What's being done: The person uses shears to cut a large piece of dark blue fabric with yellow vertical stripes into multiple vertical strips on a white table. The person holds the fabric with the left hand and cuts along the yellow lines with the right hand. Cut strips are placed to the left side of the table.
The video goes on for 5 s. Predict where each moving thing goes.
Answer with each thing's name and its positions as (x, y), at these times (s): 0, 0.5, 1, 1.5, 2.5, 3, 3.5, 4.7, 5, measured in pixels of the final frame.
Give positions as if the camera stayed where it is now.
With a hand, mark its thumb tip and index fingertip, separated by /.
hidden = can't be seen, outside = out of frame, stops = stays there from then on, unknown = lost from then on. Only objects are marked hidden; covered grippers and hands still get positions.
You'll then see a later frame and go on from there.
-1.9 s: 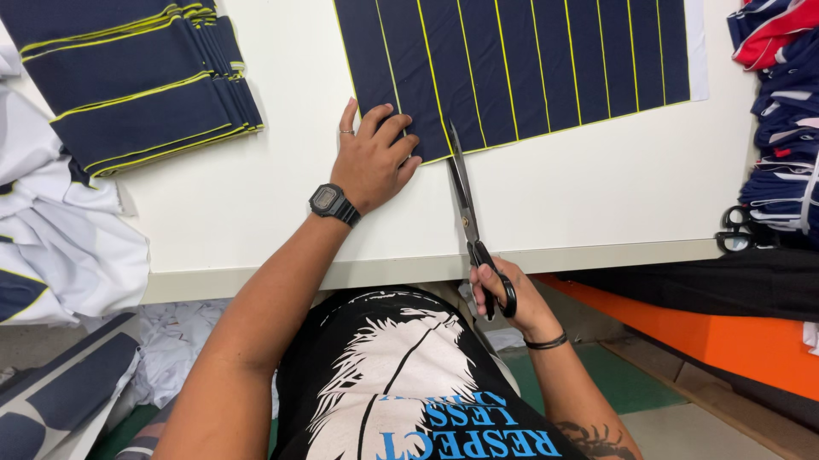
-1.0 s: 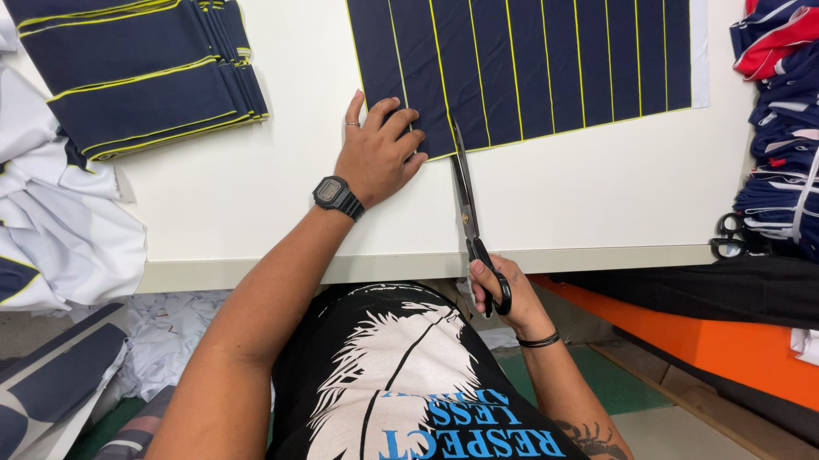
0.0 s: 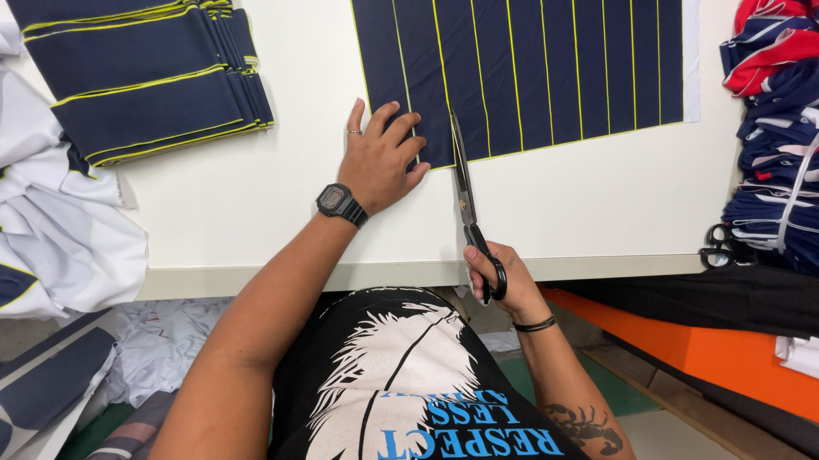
large black-handled shears: (468, 215) (466, 190) (466, 181) (461, 163) (455, 148) (454, 127) (453, 120) (443, 94) (447, 73)
left hand: (424, 167)/(419, 148) (423, 167)/(420, 147) (425, 168)/(420, 148) (423, 167)/(418, 147) (427, 164)/(420, 143) (424, 99)/(414, 64) (425, 93)/(415, 61) (416, 27)/outside (416, 26)/outside
right hand: (468, 246)/(473, 270) (474, 221)/(465, 245) (475, 211)/(466, 236) (468, 194)/(462, 221) (463, 178)/(458, 206) (464, 158)/(456, 190) (455, 154)/(458, 186) (455, 121)/(448, 159) (460, 103)/(451, 142)

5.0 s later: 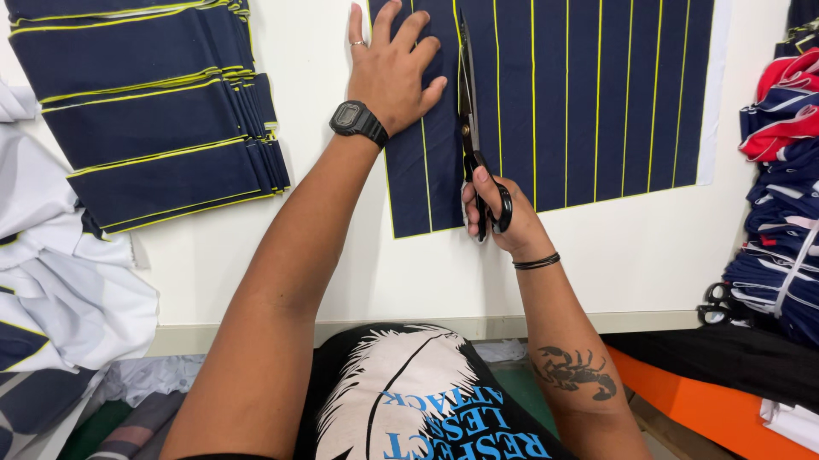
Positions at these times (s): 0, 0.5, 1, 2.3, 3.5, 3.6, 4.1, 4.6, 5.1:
large black-handled shears: (468, 133) (466, 130) (463, 104) (462, 83) (459, 60) (468, 82) (623, 454) (550, 345) (525, 314)
left hand: (438, 78)/(431, 47) (439, 78)/(430, 46) (437, 81)/(427, 49) (433, 33)/outside (430, 40)/(418, 1) (434, 52)/(424, 15) (565, 300)/(565, 272) (478, 235)/(476, 230) (476, 245)/(476, 238)
right hand: (480, 165)/(467, 198) (472, 162)/(467, 195) (475, 133)/(461, 171) (469, 106)/(460, 148) (467, 84)/(459, 126) (478, 114)/(465, 151) (542, 365)/(541, 377) (561, 389)/(540, 390) (532, 352)/(516, 361)

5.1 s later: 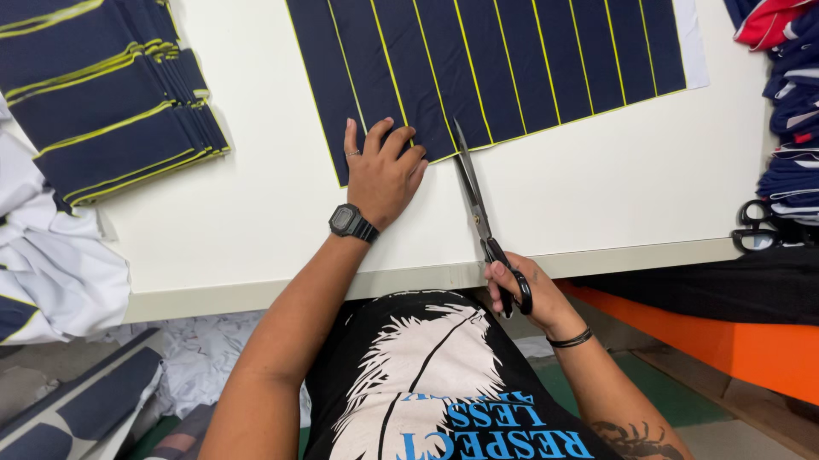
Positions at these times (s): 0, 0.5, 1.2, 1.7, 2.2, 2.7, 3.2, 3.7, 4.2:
large black-handled shears: (484, 227) (483, 220) (481, 220) (479, 221) (473, 195) (475, 193) (473, 194) (468, 169) (468, 165)
right hand: (492, 262)/(486, 280) (494, 255)/(487, 271) (485, 251)/(490, 273) (480, 253)/(485, 274) (482, 229)/(479, 251) (483, 227)/(479, 248) (475, 227)/(481, 251) (475, 201)/(473, 226) (476, 199)/(474, 224)

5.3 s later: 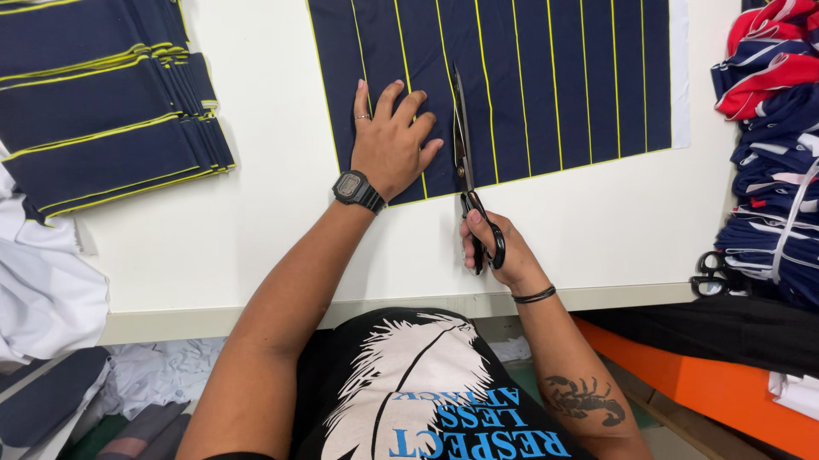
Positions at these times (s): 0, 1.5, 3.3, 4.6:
large black-handled shears: (465, 176) (463, 154) (453, 95) (447, 69)
left hand: (436, 144)/(428, 123) (437, 143)/(427, 124) (430, 85)/(420, 61) (422, 27)/(409, 2)
right hand: (473, 209)/(464, 236) (465, 183)/(468, 210) (464, 119)/(457, 157) (449, 99)/(450, 137)

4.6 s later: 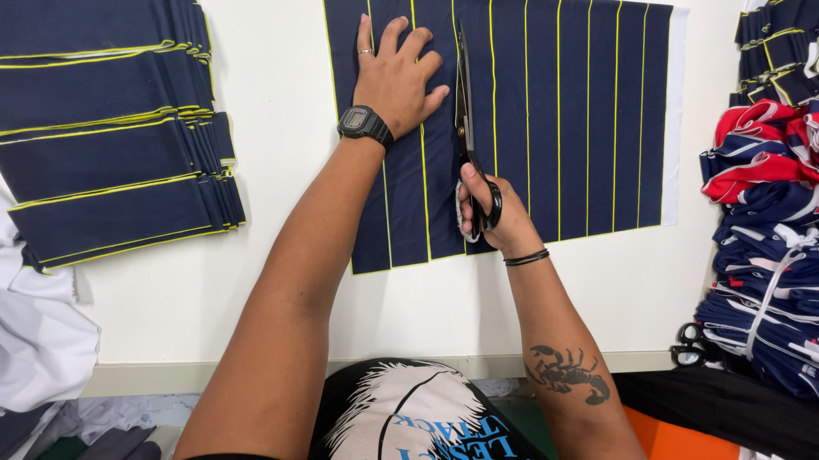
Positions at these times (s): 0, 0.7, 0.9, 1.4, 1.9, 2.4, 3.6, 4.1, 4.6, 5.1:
large black-handled shears: (466, 135) (466, 114) (464, 115) (466, 96) (490, 148) (531, 352) (505, 323) (506, 303) (502, 299) (505, 279)
left hand: (442, 91)/(432, 67) (443, 95)/(434, 70) (444, 96)/(435, 70) (445, 96)/(435, 71) (449, 90)/(440, 62) (469, 227)/(467, 219) (469, 252)/(470, 244) (471, 255)/(471, 245) stops
right hand: (466, 164)/(462, 197) (474, 138)/(463, 176) (465, 143)/(465, 176) (473, 116)/(461, 157) (499, 197)/(476, 216) (536, 392)/(517, 399) (507, 359)/(504, 377) (513, 342)/(499, 355) (500, 335)/(498, 352) (511, 315)/(497, 330)

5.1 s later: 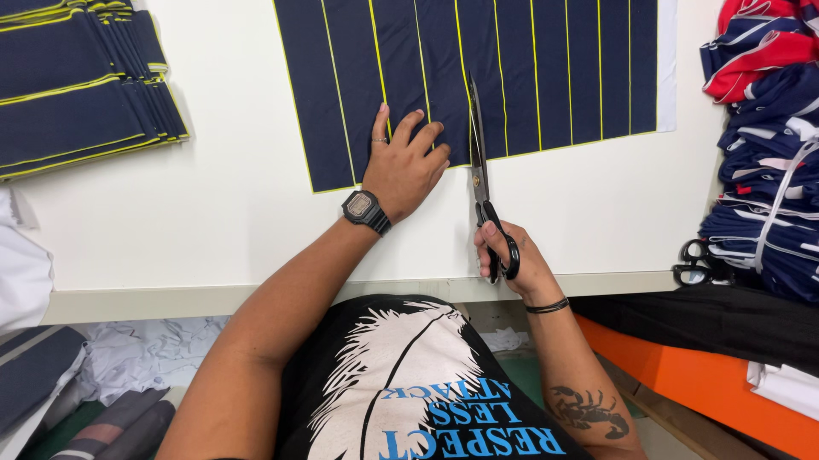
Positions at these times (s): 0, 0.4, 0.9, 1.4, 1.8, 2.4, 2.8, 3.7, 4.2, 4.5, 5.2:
large black-handled shears: (481, 187) (480, 188) (476, 161) (472, 158) (473, 140) (475, 131) (471, 110) (468, 89) (467, 90) (464, 65) (466, 57)
left hand: (445, 164)/(443, 152) (444, 164)/(443, 153) (442, 166)/(441, 154) (449, 134)/(446, 119) (440, 104)/(434, 68) (442, 105)/(434, 69) (441, 106)/(432, 71) (438, 44)/(429, 13) (439, 42)/(429, 10) (437, 44)/(427, 14) outside
right hand: (487, 221)/(477, 244) (477, 224)/(480, 247) (486, 195)/(474, 221) (480, 193)/(470, 219) (481, 173)/(470, 201) (485, 165)/(474, 194) (481, 143)/(471, 175) (477, 124)/(467, 160) (470, 120)/(471, 155) (474, 93)/(466, 134) (474, 79)/(466, 122)

